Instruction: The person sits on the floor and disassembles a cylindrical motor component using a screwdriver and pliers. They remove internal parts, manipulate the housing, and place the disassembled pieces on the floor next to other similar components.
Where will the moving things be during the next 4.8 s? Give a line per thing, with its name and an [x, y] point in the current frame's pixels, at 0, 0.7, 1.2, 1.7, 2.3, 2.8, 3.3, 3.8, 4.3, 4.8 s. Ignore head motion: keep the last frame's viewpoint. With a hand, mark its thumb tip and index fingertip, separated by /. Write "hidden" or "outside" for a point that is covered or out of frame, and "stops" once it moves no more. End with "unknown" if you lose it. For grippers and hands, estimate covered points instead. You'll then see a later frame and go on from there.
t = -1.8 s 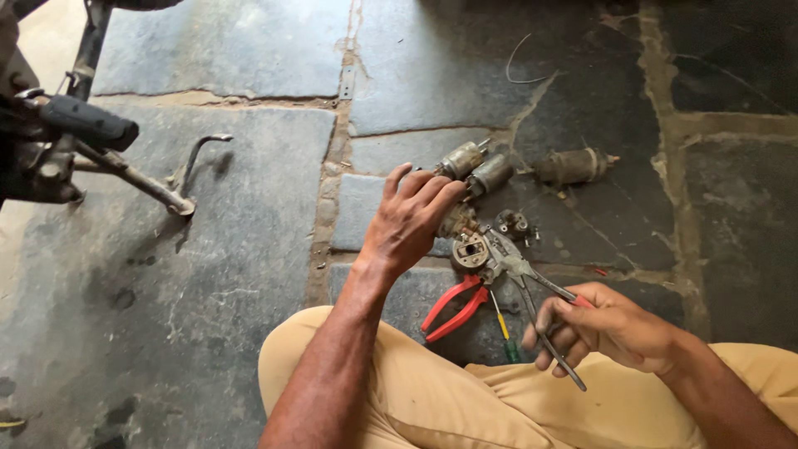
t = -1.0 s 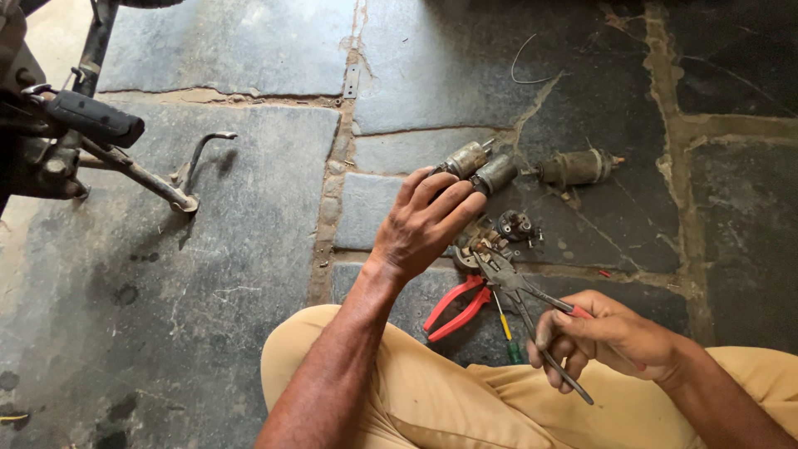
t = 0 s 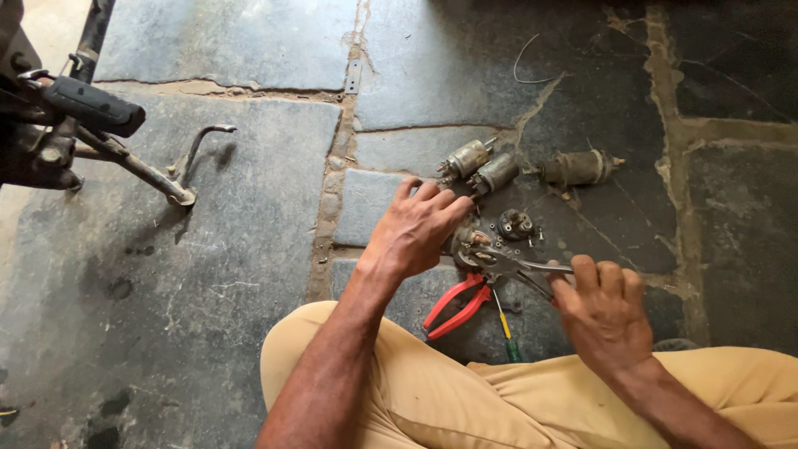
steel pliers with one red handle: [526, 271] [520, 299] [515, 295] [514, 277] [517, 297] [522, 303] [531, 315] [522, 317] [519, 288] [507, 296]
cylindrical starter solenoid with black flanged housing: [454, 236] [463, 222] [467, 236] [440, 240] [457, 217] [454, 213] [452, 222] [459, 232] [448, 252] [443, 215]
left hand: [440, 227]/[464, 207] [459, 204]/[480, 188] [470, 216]/[490, 205] [431, 231]/[454, 212] [455, 201]/[474, 187] [464, 207]/[478, 196] [464, 219]/[474, 204] [465, 229]/[484, 221] [441, 244]/[456, 232] [439, 210]/[457, 187]
right hand: [562, 294]/[560, 278] [553, 319]/[530, 339] [538, 325]/[528, 336] [549, 299]/[544, 287] [548, 316]/[525, 340] [562, 324]/[537, 350] [569, 331]/[547, 367] [536, 347]/[536, 355] [555, 320]/[546, 299] [517, 328]/[511, 321]

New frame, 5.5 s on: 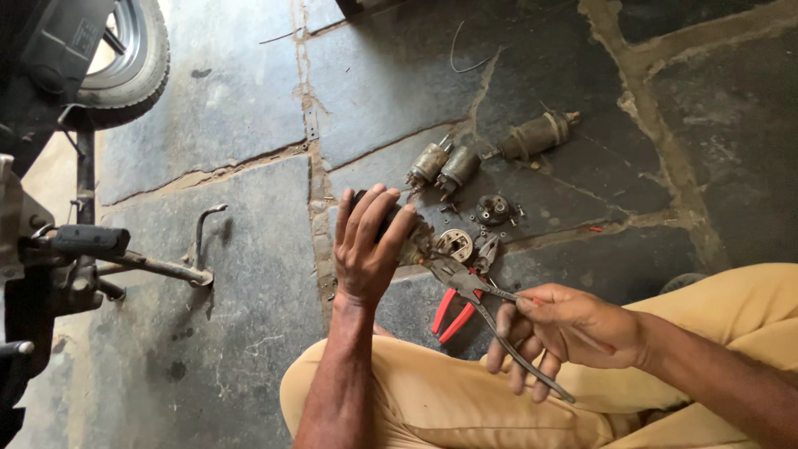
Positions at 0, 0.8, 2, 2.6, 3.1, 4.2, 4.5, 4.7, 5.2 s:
steel pliers with one red handle: [483, 296] [496, 267] [486, 306] [484, 310] [488, 311] [497, 282] [492, 267] [492, 290] [484, 308]
cylindrical starter solenoid with black flanged housing: [397, 231] [416, 250] [399, 238] [402, 242] [400, 242] [416, 280] [403, 263] [400, 235] [400, 239]
left hand: [407, 221]/[408, 208] [412, 245]/[419, 231] [411, 229]/[408, 212] [414, 236]/[416, 219] [410, 236]/[411, 220] [408, 287]/[409, 269] [405, 275]/[409, 245] [396, 233]/[404, 207] [416, 234]/[411, 214]
right hand: [523, 297]/[506, 333] [535, 291]/[499, 248] [513, 322]/[489, 352] [522, 329]/[491, 358] [525, 333]/[494, 363] [537, 294]/[509, 261] [530, 290]/[510, 256] [501, 322]/[484, 305] [514, 330]/[477, 341]

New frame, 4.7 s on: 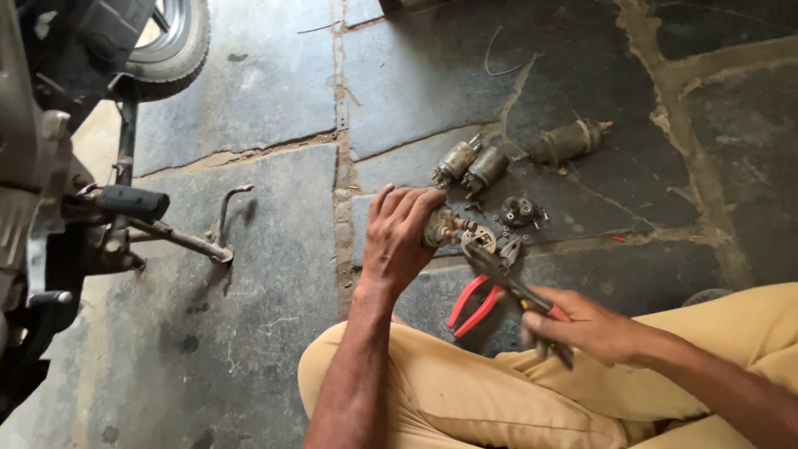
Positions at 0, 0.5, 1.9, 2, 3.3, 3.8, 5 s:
steel pliers with one red handle: [514, 287] [510, 299] [512, 277] [514, 278] [514, 299] [523, 267] [621, 252]
cylindrical starter solenoid with black flanged housing: [431, 224] [432, 228] [434, 270] [432, 276] [435, 227] [439, 231] [492, 264]
left hand: [427, 223]/[438, 198] [447, 225]/[446, 204] [429, 275]/[430, 258] [426, 284]/[429, 262] [442, 221]/[455, 210] [444, 223]/[455, 211] [503, 282]/[479, 253]
right hand: [522, 318]/[504, 301] [539, 321]/[499, 331] [559, 275]/[529, 256] [562, 270]/[528, 255] [544, 317]/[506, 333] [548, 305]/[526, 259] [532, 256]/[537, 252]

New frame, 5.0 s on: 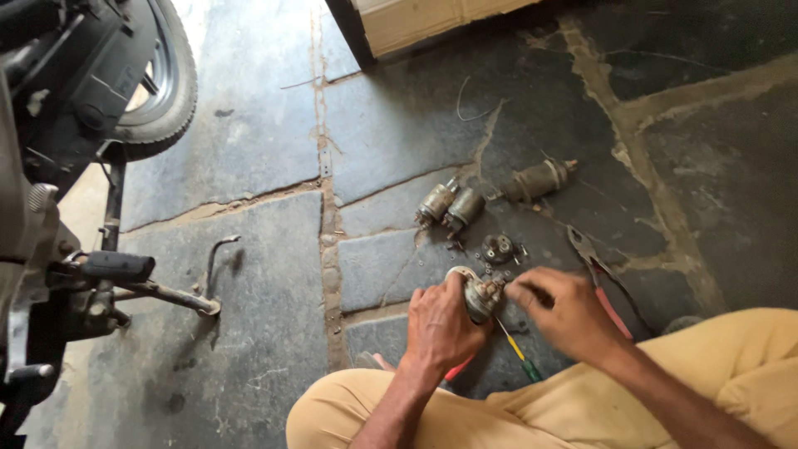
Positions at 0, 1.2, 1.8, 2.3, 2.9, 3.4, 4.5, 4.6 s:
cylindrical starter solenoid with black flanged housing: [478, 299] [488, 312] [481, 314] [486, 315] [475, 299] [476, 294] [456, 287] [458, 287]
left hand: [490, 317]/[464, 289] [489, 333]/[469, 307] [491, 325]/[467, 306] [496, 324]/[470, 305] [502, 314]/[466, 285] [493, 315]/[466, 278] [493, 308]/[467, 270] [495, 311]/[467, 265]
right hand: [515, 290]/[520, 284] [501, 296]/[515, 294] [506, 314]/[499, 301] [504, 314]/[500, 298] [507, 299]/[500, 294] [523, 281]/[517, 272] [543, 267]/[550, 260] [541, 258]/[544, 244]

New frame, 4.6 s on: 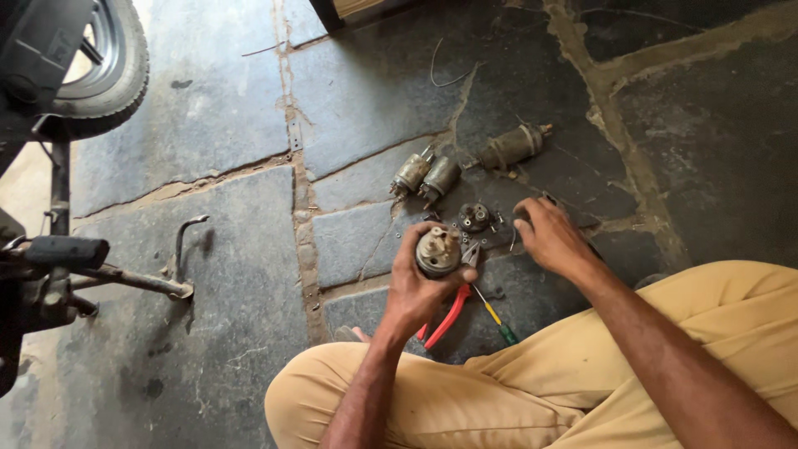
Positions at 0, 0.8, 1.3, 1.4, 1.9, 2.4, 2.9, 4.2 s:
steel pliers with one red handle: [555, 207] [555, 207] [555, 207] [555, 207] [574, 218] [386, 337] [393, 328] [412, 324]
cylindrical starter solenoid with black flanged housing: [436, 253] [470, 230] [413, 243] [411, 251] [378, 234] [373, 231] [371, 233] [378, 223]
left hand: [474, 275]/[445, 230] [466, 259]/[409, 214] [387, 217]/[410, 218] [379, 220]/[400, 221] [346, 214]/[365, 216] [341, 209]/[361, 208] [342, 208]/[360, 208] [357, 204]/[362, 191]
right hand: [518, 223]/[520, 209] [507, 224]/[484, 227] [537, 170]/[537, 192] [551, 172]/[555, 187] [602, 231]/[598, 212] [491, 328]/[460, 324] [484, 316]/[466, 314] [478, 329]/[463, 297]

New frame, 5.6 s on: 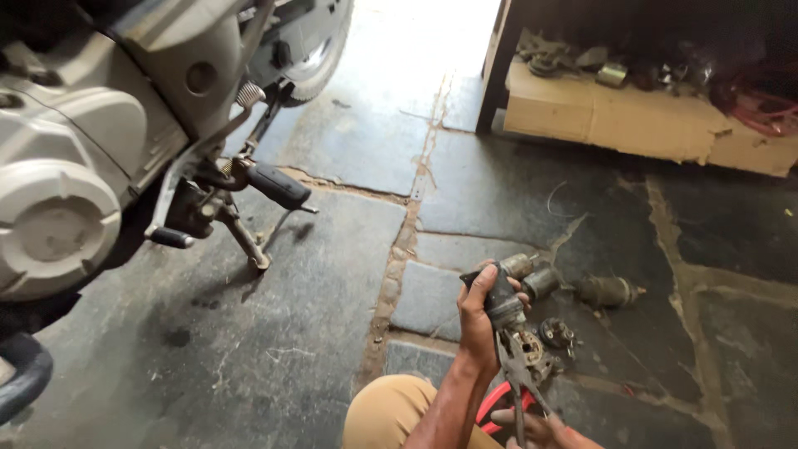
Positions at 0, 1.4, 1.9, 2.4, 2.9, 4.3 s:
steel pliers with one red handle: [522, 387] hidden hidden hidden hidden [628, 361]
cylindrical starter solenoid with black flanged housing: [497, 297] [489, 282] [510, 286] [511, 295] [511, 319] [518, 336]
left hand: [491, 271]/[493, 264] [508, 261]/[470, 274] [513, 263]/[479, 284] [508, 269]/[476, 287] [524, 292]/[492, 291] [513, 309]/[500, 316]

